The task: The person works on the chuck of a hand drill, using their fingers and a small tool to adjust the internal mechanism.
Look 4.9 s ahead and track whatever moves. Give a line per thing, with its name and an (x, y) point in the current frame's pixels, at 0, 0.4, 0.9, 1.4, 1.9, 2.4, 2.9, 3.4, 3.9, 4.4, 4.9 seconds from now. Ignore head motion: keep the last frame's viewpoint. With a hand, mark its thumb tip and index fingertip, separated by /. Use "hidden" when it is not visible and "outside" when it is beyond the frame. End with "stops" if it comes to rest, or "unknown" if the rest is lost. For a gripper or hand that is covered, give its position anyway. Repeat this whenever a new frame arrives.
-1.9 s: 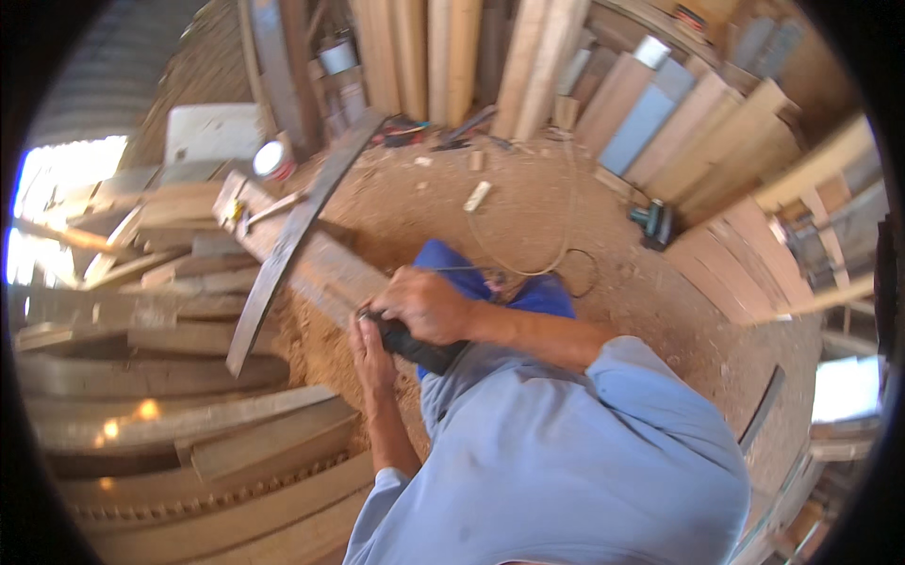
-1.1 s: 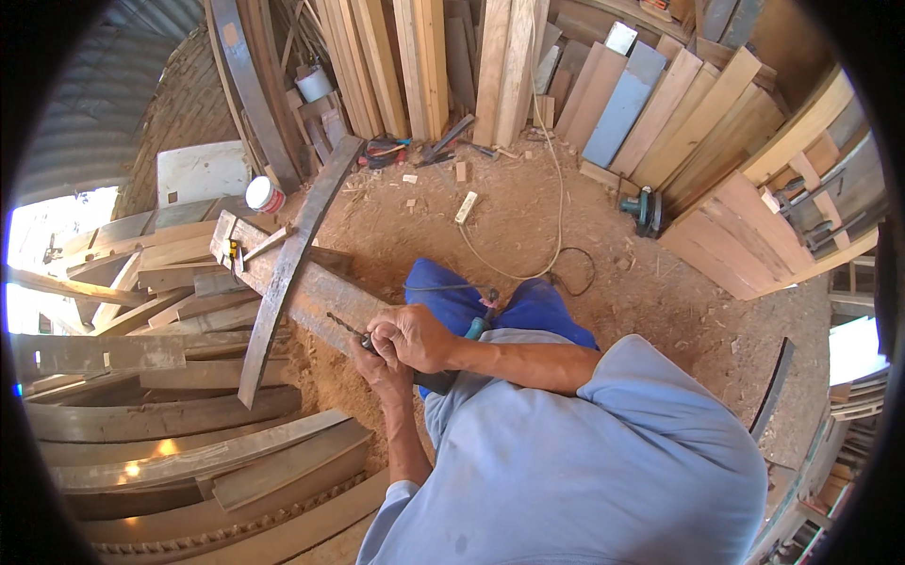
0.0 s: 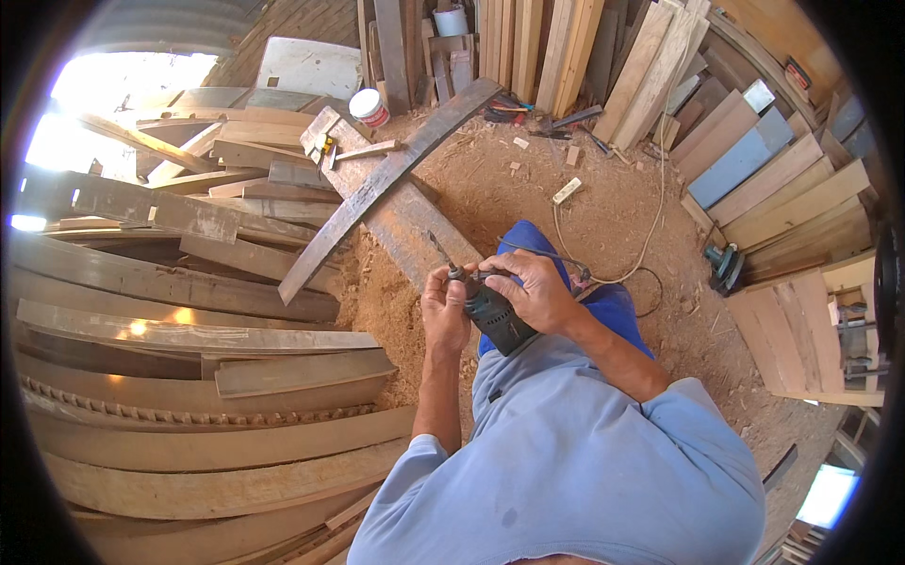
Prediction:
dark green electric drill: (495, 314) (494, 314) (495, 314) (506, 318) (512, 322) (514, 326) (507, 318) stops
left hand: (452, 282)/(459, 264) (451, 278)/(466, 265) (453, 276)/(468, 262) (483, 272)/(476, 273) (503, 271)/(492, 267) (502, 273)/(491, 271) (485, 264)/(478, 257) (478, 282)/(477, 264) (451, 279)/(468, 266) (456, 279)/(471, 269) (474, 275)/(477, 267)
right hand: (490, 282)/(486, 268) (489, 281)/(486, 267) (490, 280)/(482, 267) (493, 281)/(481, 266) (504, 278)/(496, 264) (503, 277)/(496, 267) (490, 278)/(486, 257) (508, 273)/(506, 255) (491, 281)/(488, 266) stops

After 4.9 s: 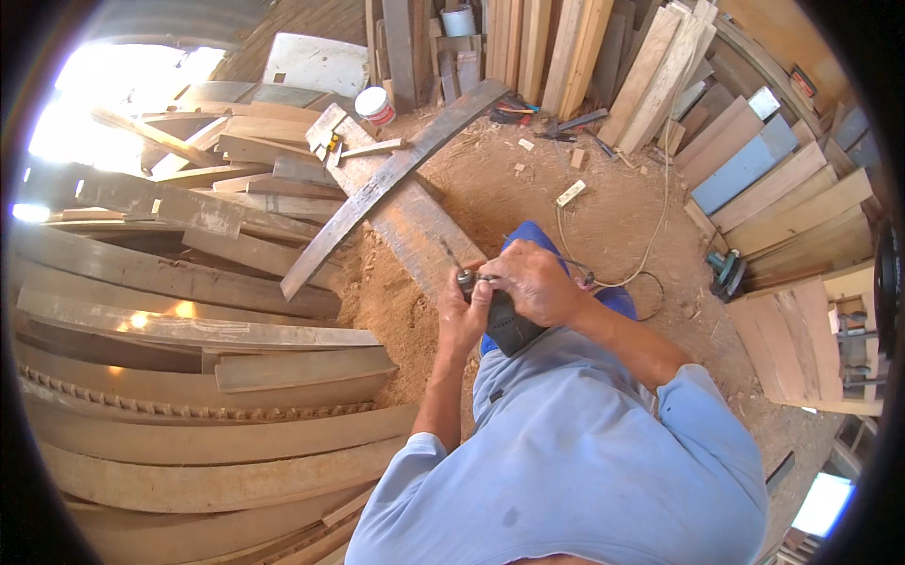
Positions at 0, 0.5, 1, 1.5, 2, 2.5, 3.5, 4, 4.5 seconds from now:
dark green electric drill: (503, 319) (507, 331) (516, 333) (508, 324) (508, 318) (503, 317) (498, 318) (502, 318) (512, 324)
small metal chuck key: (486, 277) (483, 277) (485, 275) (487, 273) (490, 270) (503, 264) (487, 285) (488, 281) (485, 273)
left hand: (478, 276)/(481, 268) (491, 277)/(480, 281) (500, 277)/(483, 280) (486, 268)/(479, 272) (485, 267)/(479, 268) (476, 288)/(489, 271) (452, 279)/(471, 268) (459, 283)/(474, 272) (490, 271)/(482, 272)
right hand: (499, 282)/(489, 269) (495, 278)/(488, 275) (497, 274)/(490, 277) (494, 272)/(485, 262) (497, 278)/(484, 264) (513, 269)/(509, 255) (495, 289)/(491, 277) (502, 288)/(493, 276) (492, 281)/(485, 265)

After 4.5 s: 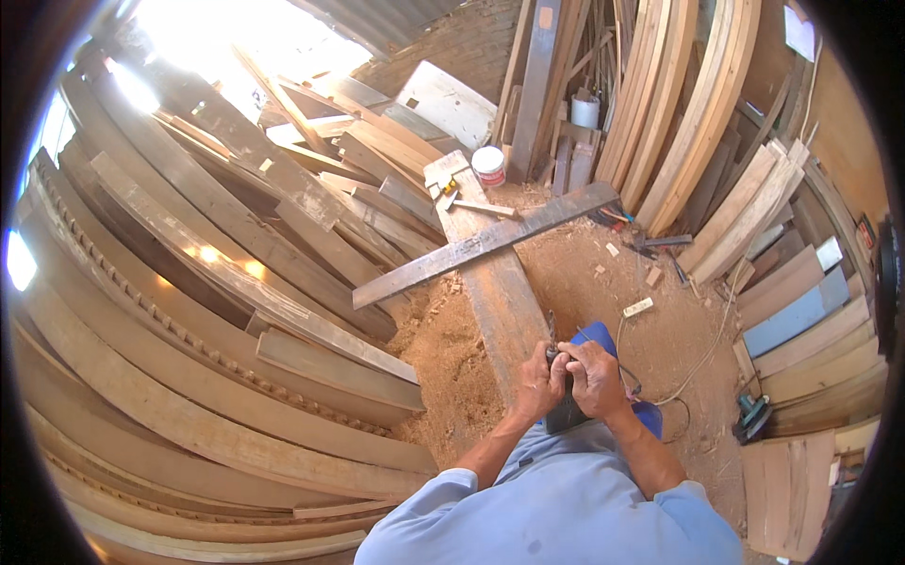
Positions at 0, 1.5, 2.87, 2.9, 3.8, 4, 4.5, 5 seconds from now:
small metal chuck key: (563, 353) (568, 356) (569, 362) (568, 363) (578, 361) (580, 361) (578, 364) (573, 369)
left hand: (563, 354)/(555, 352) (529, 352)/(544, 349) (550, 357)/(555, 353) (551, 357)/(555, 354) (571, 360)/(562, 355) (564, 353)/(563, 347) (539, 355)/(552, 347) (542, 359)/(562, 356)
right hand: (567, 361)/(564, 347) (570, 364)/(571, 353) (571, 370)/(574, 358) (570, 370)/(573, 359) (574, 365)/(576, 359) (589, 360)/(586, 354) (578, 373)/(583, 361) (576, 376)/(580, 365)

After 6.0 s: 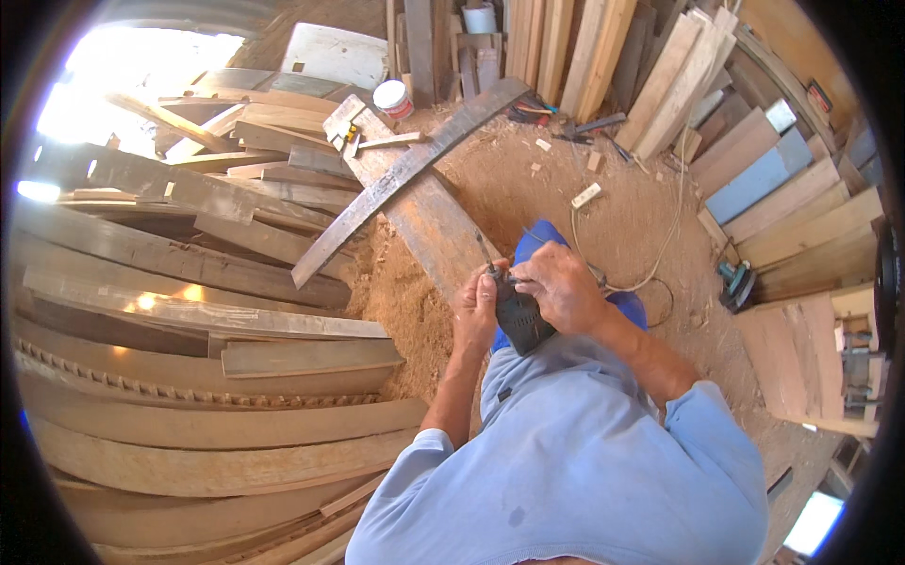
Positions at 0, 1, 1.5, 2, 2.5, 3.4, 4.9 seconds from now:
dark green electric drill: (519, 315) (529, 331) (523, 325) (519, 315) stops
small metal chuck key: (513, 278) hidden hidden (531, 268) (515, 280) (507, 275) (527, 270)
left hand: (492, 278)/(504, 267) (523, 277)/(509, 275) (507, 268)/(500, 268) (489, 283)/(510, 266) (472, 277)/(494, 262) (490, 273)/(497, 274) (483, 277)/(490, 256)
right hand: (525, 289)/(521, 278) (529, 278)/(520, 276) (514, 270)/(506, 265) (538, 275)/(532, 260) (523, 290)/(521, 274) (513, 283)/(509, 273) (531, 279)/(526, 260)

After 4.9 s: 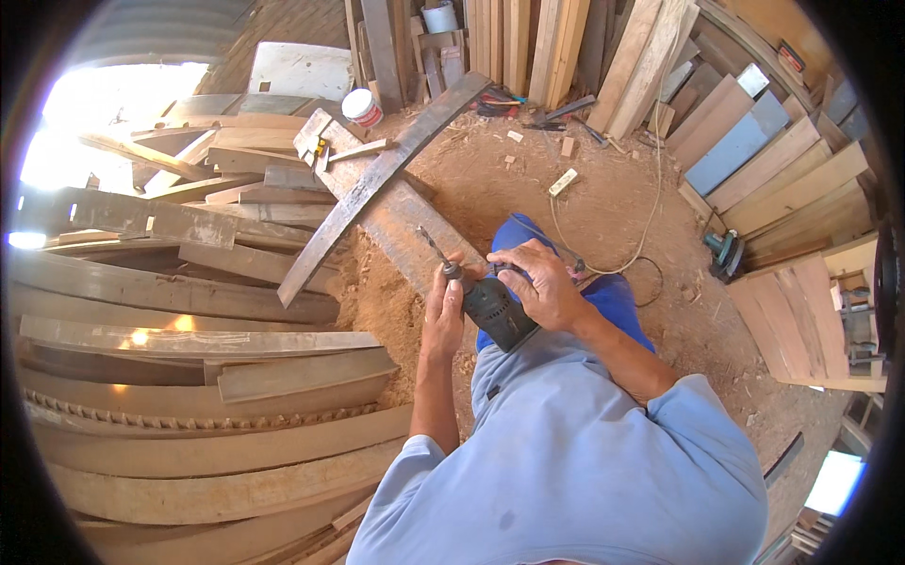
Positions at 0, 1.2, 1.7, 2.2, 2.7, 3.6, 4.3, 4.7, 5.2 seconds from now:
dark green electric drill: (493, 311) (497, 316) (502, 328) (513, 333) (494, 313) (508, 317) (521, 323) (520, 325) (501, 302)
small metal chuck key: (499, 267) (469, 276) (477, 275) (486, 274) (494, 272) (487, 272) hidden hidden (514, 254)
left hand: (457, 279)/(463, 256) (459, 276)/(471, 267) (476, 274)/(471, 279) (496, 282)/(483, 285) (451, 281)/(469, 263) (482, 272)/(481, 265) (508, 264)/(499, 261) (501, 262)/(494, 260) (475, 268)/(472, 245)
right hand: (504, 275)/(496, 258) (485, 283)/(476, 270) (474, 282)/(470, 273) (501, 258)/(483, 267) (499, 281)/(494, 263) (495, 281)/(493, 270) (508, 264)/(504, 256) (502, 263)/(498, 258) (509, 266)/(507, 234)

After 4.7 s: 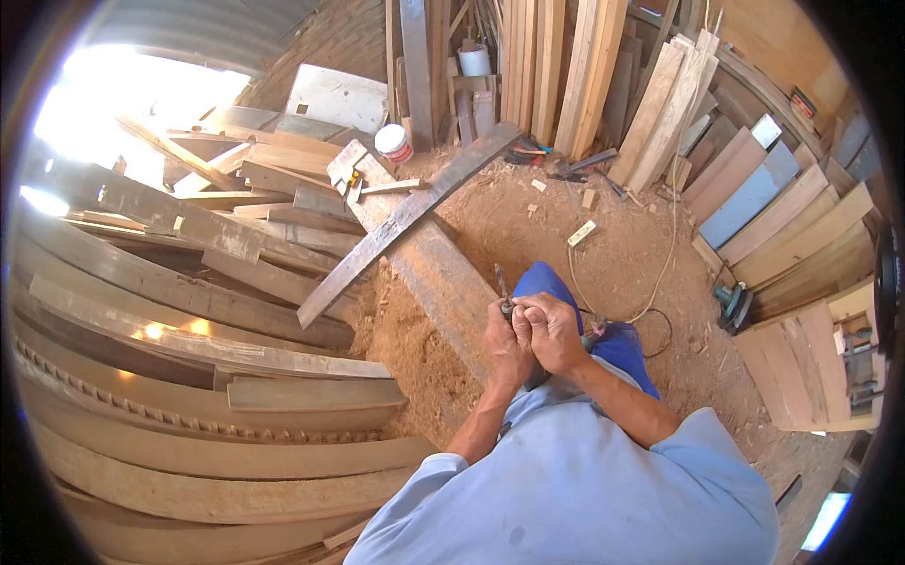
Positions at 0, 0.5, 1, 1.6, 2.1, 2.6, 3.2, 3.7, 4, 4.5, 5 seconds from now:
dark green electric drill: (534, 367) (518, 345) (516, 345) (518, 346) (543, 356) (544, 362) (541, 361) (524, 349) (523, 348) (522, 350) (523, 359)
small metal chuck key: hidden (535, 301) (513, 304) (515, 304) hidden hidden hidden (544, 303) (521, 310) (516, 313) hidden
left hand: (522, 308)/(515, 305) (497, 312)/(494, 290) (482, 306)/(492, 296) (485, 310)/(496, 301) (538, 296)/(526, 294) (540, 306)/(527, 303) (534, 303)/(522, 300) (511, 321)/(510, 299) (499, 314)/(496, 299) (492, 310)/(499, 303) (506, 306)/(502, 306)
right hand: (524, 309)/(520, 303) (530, 312)/(530, 282) (518, 313)/(518, 302) (519, 311)/(516, 302) (545, 289)/(535, 287) (547, 297)/(535, 299) (541, 296)/(528, 296) (546, 309)/(541, 291) (527, 318)/(526, 305) (527, 319)/(522, 308) (515, 322)/(510, 309)

